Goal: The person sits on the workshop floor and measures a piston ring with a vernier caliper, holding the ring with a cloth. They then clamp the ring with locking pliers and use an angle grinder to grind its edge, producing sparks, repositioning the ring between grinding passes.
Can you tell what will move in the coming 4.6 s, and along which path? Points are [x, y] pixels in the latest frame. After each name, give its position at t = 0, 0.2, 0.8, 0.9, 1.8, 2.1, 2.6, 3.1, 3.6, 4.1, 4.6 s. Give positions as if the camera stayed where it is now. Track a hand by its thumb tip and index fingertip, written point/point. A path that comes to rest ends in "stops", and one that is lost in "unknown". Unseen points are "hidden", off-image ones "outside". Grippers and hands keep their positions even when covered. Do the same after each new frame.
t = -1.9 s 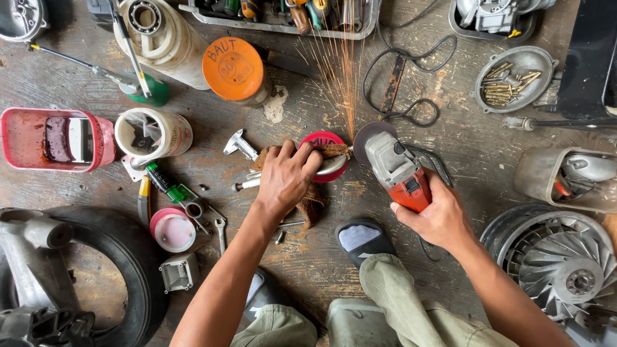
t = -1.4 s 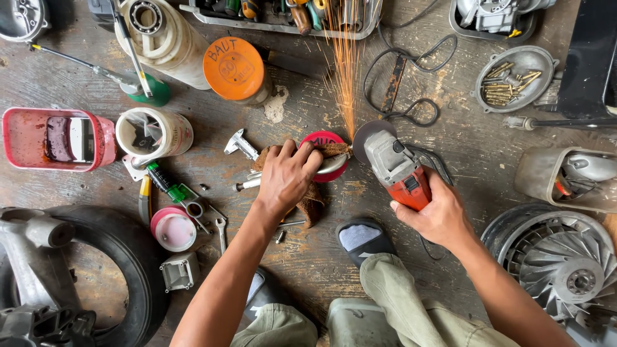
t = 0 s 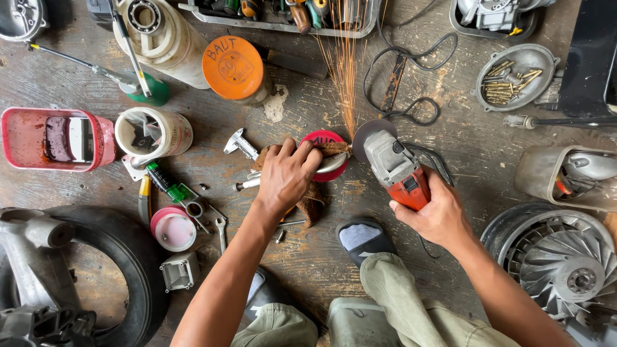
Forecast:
left hand: [311, 158]/[313, 159] [311, 157]/[313, 159] [311, 158]/[313, 160] [311, 157]/[313, 160] [313, 158]/[315, 158] [315, 160]/[315, 159] [325, 174]/[315, 159] [337, 176]/[317, 151] [337, 172]/[316, 143] stops

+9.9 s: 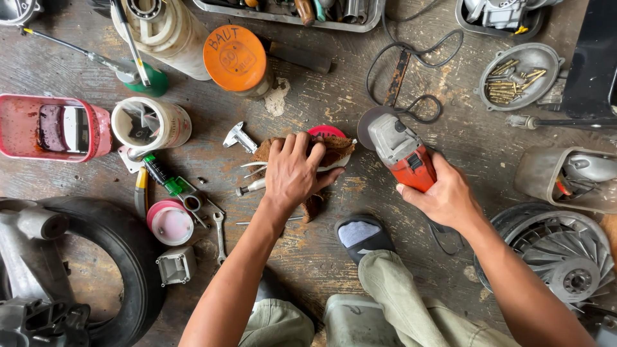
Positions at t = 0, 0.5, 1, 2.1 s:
left hand: [339, 169]/[319, 141] [319, 175]/[324, 138] [317, 173]/[306, 147] [321, 180]/[308, 152]

